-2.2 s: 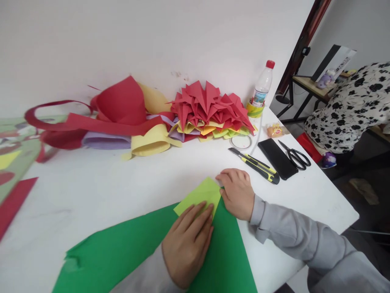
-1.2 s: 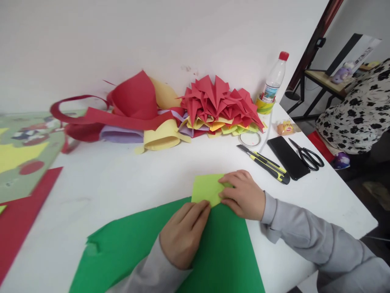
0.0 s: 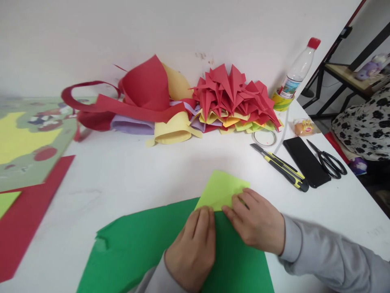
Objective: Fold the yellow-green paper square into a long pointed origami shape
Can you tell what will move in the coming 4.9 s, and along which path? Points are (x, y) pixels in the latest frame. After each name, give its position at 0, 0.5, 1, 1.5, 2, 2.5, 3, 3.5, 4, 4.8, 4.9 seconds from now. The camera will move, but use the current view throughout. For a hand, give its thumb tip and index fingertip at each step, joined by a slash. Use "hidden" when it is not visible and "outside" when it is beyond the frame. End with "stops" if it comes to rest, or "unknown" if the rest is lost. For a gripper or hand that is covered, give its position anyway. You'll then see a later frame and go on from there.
yellow-green origami paper: (222, 192) (221, 192) (221, 192) (221, 192) (221, 192) (221, 194) (223, 195) (223, 197) (224, 220) stops
left hand: (208, 230)/(213, 212) (218, 227)/(219, 211) (213, 229)/(209, 214) (227, 244)/(220, 217) (227, 246)/(216, 218) (228, 241)/(224, 212) (226, 235)/(211, 205) (223, 230)/(197, 201) (219, 216)/(204, 190) (219, 213)/(216, 198) (219, 213)/(216, 197)
right hand: (229, 213)/(228, 212) (230, 216)/(226, 210) (231, 215)/(231, 214) (231, 214)/(229, 210) (230, 213)/(229, 210) (236, 222)/(231, 214) (234, 229)/(229, 216) (233, 235)/(228, 223) (239, 220)/(227, 222) (237, 201)/(240, 197) (237, 203)/(235, 197)

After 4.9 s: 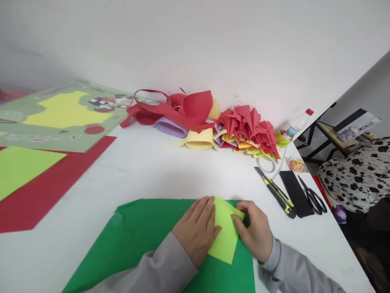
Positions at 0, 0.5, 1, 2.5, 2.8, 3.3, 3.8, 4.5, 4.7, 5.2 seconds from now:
yellow-green origami paper: (224, 229) (220, 232) stops
right hand: (237, 213)/(237, 208) (227, 235)/(220, 229) (230, 234)/(220, 226) (229, 240)/(220, 235) stops

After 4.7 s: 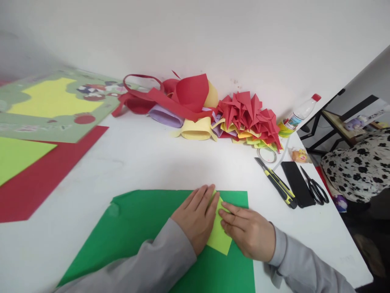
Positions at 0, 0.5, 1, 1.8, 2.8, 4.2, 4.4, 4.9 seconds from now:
yellow-green origami paper: (218, 225) (219, 224) (219, 224) (220, 224) (222, 223) (225, 220) stops
left hand: (213, 211)/(219, 195) (219, 215)/(218, 195) (222, 221)/(218, 195) (221, 222)/(219, 196) (223, 221)/(220, 194) (220, 221)/(227, 208) stops
right hand: (229, 231)/(219, 224) (229, 231)/(219, 226) (231, 231)/(220, 230) (222, 219)/(217, 210) (242, 237)/(233, 226) (215, 191)/(210, 191) (217, 188)/(210, 188) (215, 191)/(211, 194)

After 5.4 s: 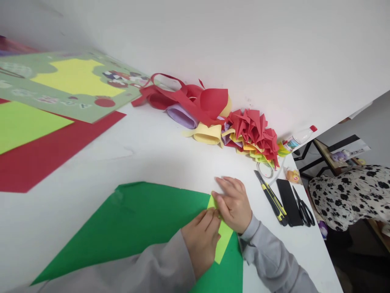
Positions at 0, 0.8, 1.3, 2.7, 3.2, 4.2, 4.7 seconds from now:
yellow-green origami paper: (221, 229) (214, 226) (210, 227) (220, 219) (221, 221) (218, 226) (218, 226)
left hand: (216, 228)/(224, 216) (215, 216)/(215, 222) (212, 218)/(212, 195) (214, 227)/(214, 229) (213, 231)/(222, 223) (214, 199)/(216, 204) (220, 200)/(216, 207)
right hand: (219, 194)/(211, 199) (231, 231)/(221, 227) (219, 236)/(227, 218) (224, 208)/(230, 188) (228, 209)/(226, 200) (232, 207)/(227, 208) (225, 204)/(229, 209)

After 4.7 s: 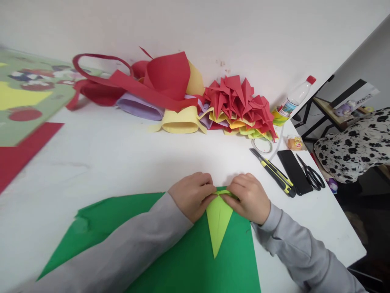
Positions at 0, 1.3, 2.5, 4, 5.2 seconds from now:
yellow-green origami paper: (218, 217) (221, 219) (218, 228) (219, 230) (226, 162)
left hand: (214, 191)/(213, 197) (217, 198)/(211, 206) (208, 234)/(221, 215) (213, 214)/(220, 205) (222, 146)/(228, 157)
right hand: (221, 194)/(229, 196) (235, 194)/(231, 196) (223, 222)/(223, 204) (225, 213)/(230, 210) (230, 144)/(227, 146)

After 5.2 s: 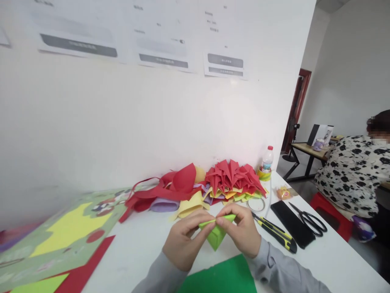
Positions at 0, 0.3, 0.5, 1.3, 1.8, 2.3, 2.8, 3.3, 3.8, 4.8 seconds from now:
yellow-green origami paper: (216, 230) (220, 231) (221, 215) (215, 201) (213, 203) (214, 202) (213, 204) (213, 209) (213, 204) (211, 208)
left hand: (213, 221)/(217, 227) (215, 222)/(222, 223) (219, 205)/(221, 206) (210, 195)/(211, 199) (207, 188)/(208, 193) (213, 197)/(213, 201) (212, 199)/(214, 205) (214, 200)/(213, 207) (210, 195)/(212, 206) (206, 196)/(207, 192)
right hand: (215, 219)/(216, 219) (217, 219)/(222, 218) (222, 198)/(225, 204) (213, 192)/(214, 197) (227, 186)/(213, 194) (216, 195)/(214, 197) (214, 198)/(213, 202) (214, 197)/(213, 201) (217, 192)/(216, 198) (227, 183)/(230, 202)

